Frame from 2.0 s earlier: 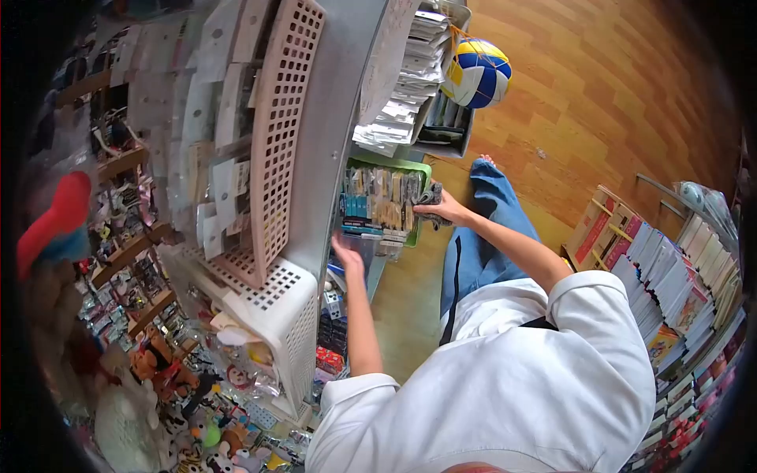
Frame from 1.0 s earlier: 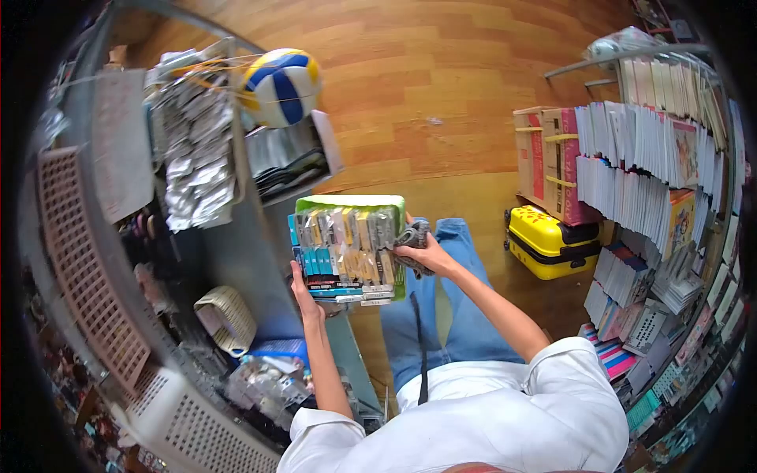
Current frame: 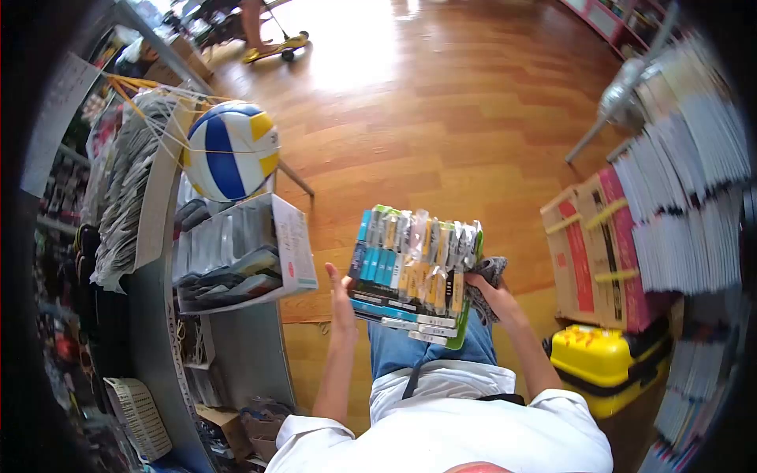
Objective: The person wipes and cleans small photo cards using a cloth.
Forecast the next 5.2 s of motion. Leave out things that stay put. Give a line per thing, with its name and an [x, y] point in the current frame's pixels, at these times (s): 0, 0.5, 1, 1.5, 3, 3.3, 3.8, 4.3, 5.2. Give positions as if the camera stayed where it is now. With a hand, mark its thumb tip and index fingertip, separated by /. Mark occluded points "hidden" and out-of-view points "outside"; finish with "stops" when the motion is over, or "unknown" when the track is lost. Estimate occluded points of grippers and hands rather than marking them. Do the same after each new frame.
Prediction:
green basket of card packs: [415, 277] [397, 235] [402, 252] [409, 275] [378, 286] stops
grey cloth: [487, 279] [449, 233] [455, 254] [462, 268] [391, 262] [394, 270] [409, 273] [396, 262] [344, 238]
dark blue photo card box: [357, 260] [357, 260] [357, 260] [357, 260] [396, 275] [392, 273] [394, 270] [391, 270] [379, 253]
left hand: [325, 267]/[368, 277] [345, 233]/[367, 245] [340, 260]/[367, 261] [366, 276]/[369, 270] [375, 278]/[381, 270] [368, 278]/[375, 270] [365, 263]/[372, 259] [370, 265]/[372, 260] [348, 251]/[358, 247]
right hand: [467, 277]/[464, 272] [433, 233]/[438, 229] [437, 256]/[447, 242] [448, 272]/[455, 264] [396, 275]/[386, 245] [391, 276]/[393, 251] [390, 282]/[396, 273] [376, 279]/[380, 263] [369, 276]/[378, 244]

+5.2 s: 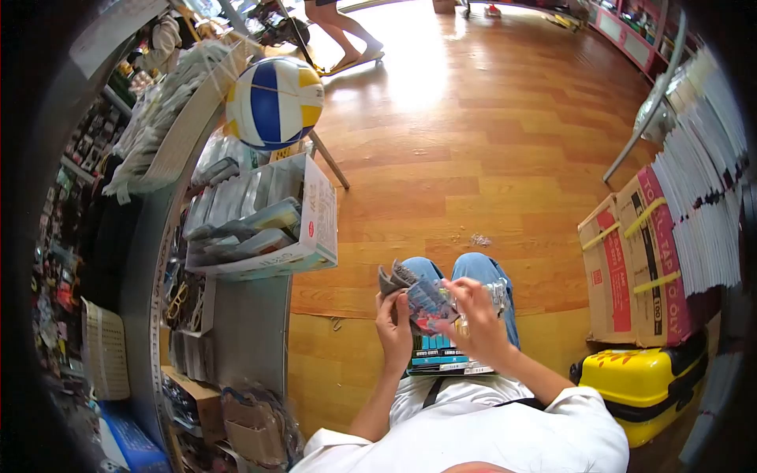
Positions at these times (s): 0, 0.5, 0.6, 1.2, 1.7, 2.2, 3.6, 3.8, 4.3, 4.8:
grey cloth: [394, 281] [393, 275] [388, 274] [388, 287] [386, 296] [404, 296] [421, 293] [397, 282] [391, 284] [390, 289]
dark blue photo card box: [429, 304] [408, 302] [407, 299] [406, 290] [415, 292] [425, 289] [463, 260] [416, 297] [412, 293] [404, 313]
left hand: [402, 297]/[410, 294] [369, 301]/[404, 280] [371, 298]/[400, 274] [384, 306]/[393, 278] [384, 305]/[374, 280] [410, 316]/[389, 287] [399, 303]/[393, 278] [392, 311]/[396, 290] [378, 311]/[399, 283] [370, 312]/[396, 299]
right hand: [436, 326]/[450, 282] [400, 327]/[417, 274] [400, 317]/[406, 268] [405, 311]/[410, 264] [418, 309]/[424, 269] [427, 299]/[432, 255] [475, 257]/[480, 233] [417, 318]/[412, 292] [422, 322]/[408, 295] [413, 342]/[406, 315]

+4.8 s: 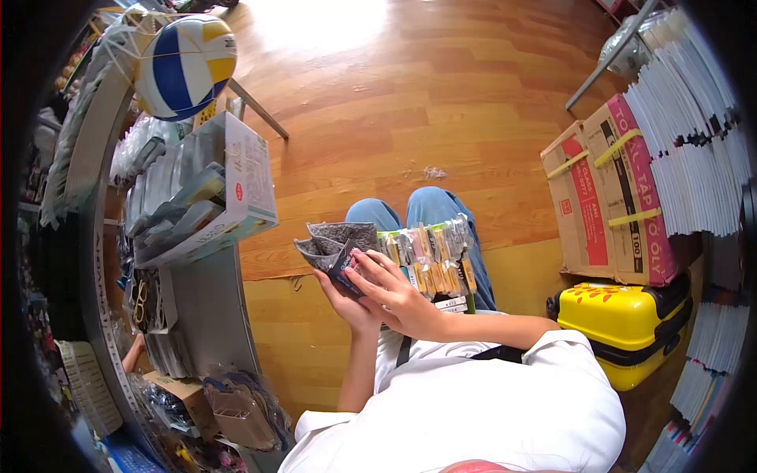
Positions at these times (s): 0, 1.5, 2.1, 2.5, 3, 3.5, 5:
grey cloth: [331, 244] [335, 261] [344, 265] [334, 284] [398, 241] [405, 244] [347, 245]
dark blue photo card box: [349, 270] [503, 220] stops
teal photo card box: hidden [366, 256] [378, 276] [385, 289] [392, 251] [400, 209] [361, 228]
left hand: [313, 274]/[340, 254] [344, 247]/[338, 243] [357, 267]/[347, 265] [356, 288]/[351, 279] [410, 261]/[391, 229] [421, 267]/[407, 232] [349, 273]/[364, 241]
right hand: [366, 301]/[350, 273] [512, 226]/[517, 217] [495, 204]/[485, 188] [383, 256]/[379, 265] [419, 240]/[394, 234] [423, 221]/[394, 207] [362, 275]/[353, 224]

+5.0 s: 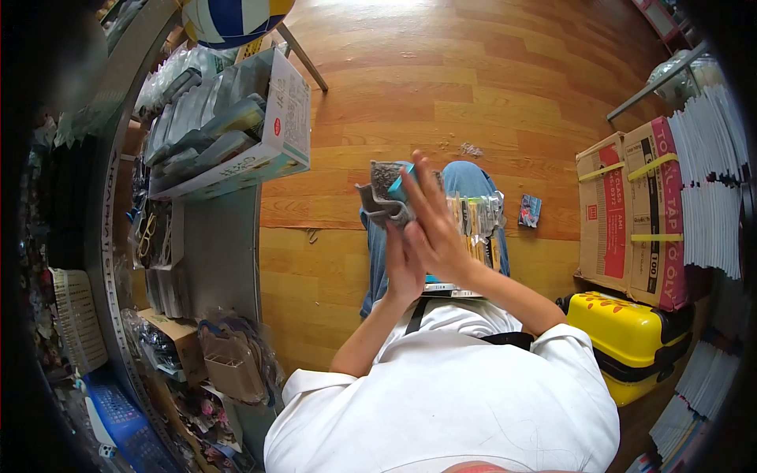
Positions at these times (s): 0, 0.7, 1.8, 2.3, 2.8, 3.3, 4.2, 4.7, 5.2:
grey cloth: [386, 196] [386, 201] [392, 214] [393, 207] [407, 220] [434, 235] [364, 237] [333, 238] [422, 231]
teal photo card box: [402, 183] [411, 186] [434, 198] [437, 237] [437, 224] [518, 158] [548, 221] [544, 215] [544, 215]
left hand: [384, 225]/[403, 196] [415, 230]/[400, 202] [391, 217]/[403, 211] [389, 214]/[405, 193] [387, 200]/[414, 180] [403, 225]/[419, 216] unknown
right hand: [402, 228]/[403, 173] [417, 206]/[411, 169] [419, 198]/[416, 189] [418, 237]/[417, 231] [432, 239]/[449, 216] [531, 162]/[540, 154] [548, 224]/[559, 218] [541, 216]/[553, 212] [551, 213]/[561, 189]

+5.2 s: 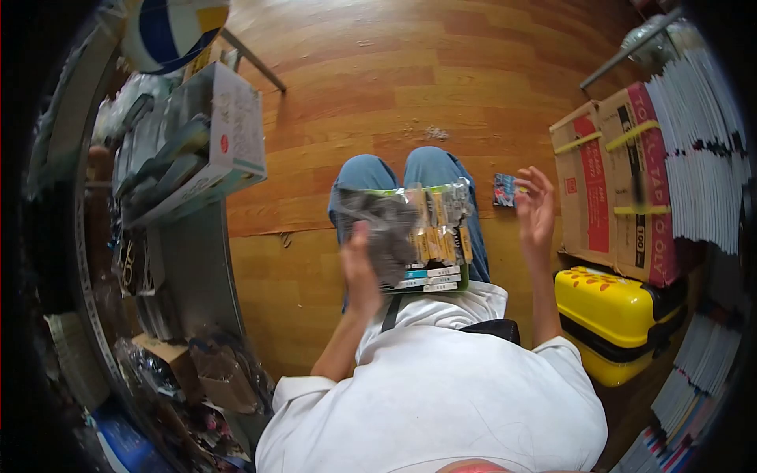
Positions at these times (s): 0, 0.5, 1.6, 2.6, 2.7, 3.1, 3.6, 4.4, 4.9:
grey cloth: [381, 231] [503, 214] [487, 201] [365, 207] [363, 202] [370, 210] [377, 210] [385, 185] [386, 214]
teal photo card box: [375, 248] [375, 248] [357, 248] [356, 236] [350, 235] [361, 239] [356, 225] [388, 235] [356, 215]
left hand: [358, 232]/[362, 222] [375, 235]/[355, 217] [348, 259]/[347, 259] [338, 231]/[341, 227] [339, 234]/[339, 229] [351, 236]/[355, 224] [338, 219]/[341, 219] [369, 216]/[366, 216] [339, 211]/[340, 212]
right hand: [518, 197]/[529, 170] [519, 201]/[503, 196] [506, 186]/[498, 169] [396, 195]/[384, 175] [385, 216]/[384, 186] [368, 245]/[365, 219] [378, 235]/[376, 222] [378, 211]/[376, 202] [370, 225]/[370, 218]

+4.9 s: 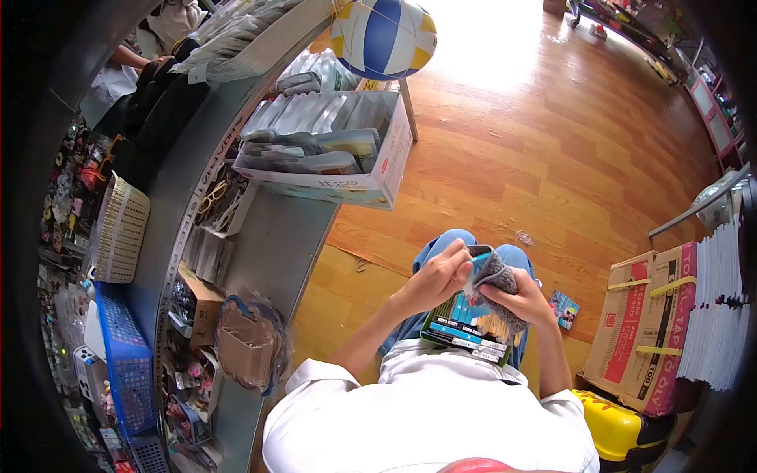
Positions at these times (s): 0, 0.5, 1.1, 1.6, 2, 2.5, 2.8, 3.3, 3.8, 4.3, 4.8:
grey cloth: [497, 283] [498, 290] [509, 263] [510, 250] [508, 257] [504, 260] [515, 247] [520, 240] [532, 219] [510, 257] [536, 253]
teal photo card box: [478, 274] [469, 258] [480, 254] [503, 286] [491, 249] [489, 239] [484, 247] [474, 260] [483, 274] [494, 290] [501, 289]
left hand: [472, 266]/[466, 267] [456, 245]/[454, 251] [459, 256]/[460, 259] [485, 294]/[487, 280] [476, 263]/[478, 266] [477, 264]/[478, 257] [481, 277]/[483, 266] [485, 282]/[484, 273] [481, 291]/[482, 280] [484, 292]/[487, 283] [488, 289]/[488, 283]
right hand: [485, 286]/[483, 281] [485, 291]/[482, 286] [502, 261]/[498, 261] [498, 269]/[503, 258] [490, 265]/[491, 255] [486, 268]/[487, 258] [496, 253]/[495, 247] [498, 249]/[505, 243] [529, 220]/[521, 219] [500, 276]/[522, 266] [531, 262]/[530, 253]

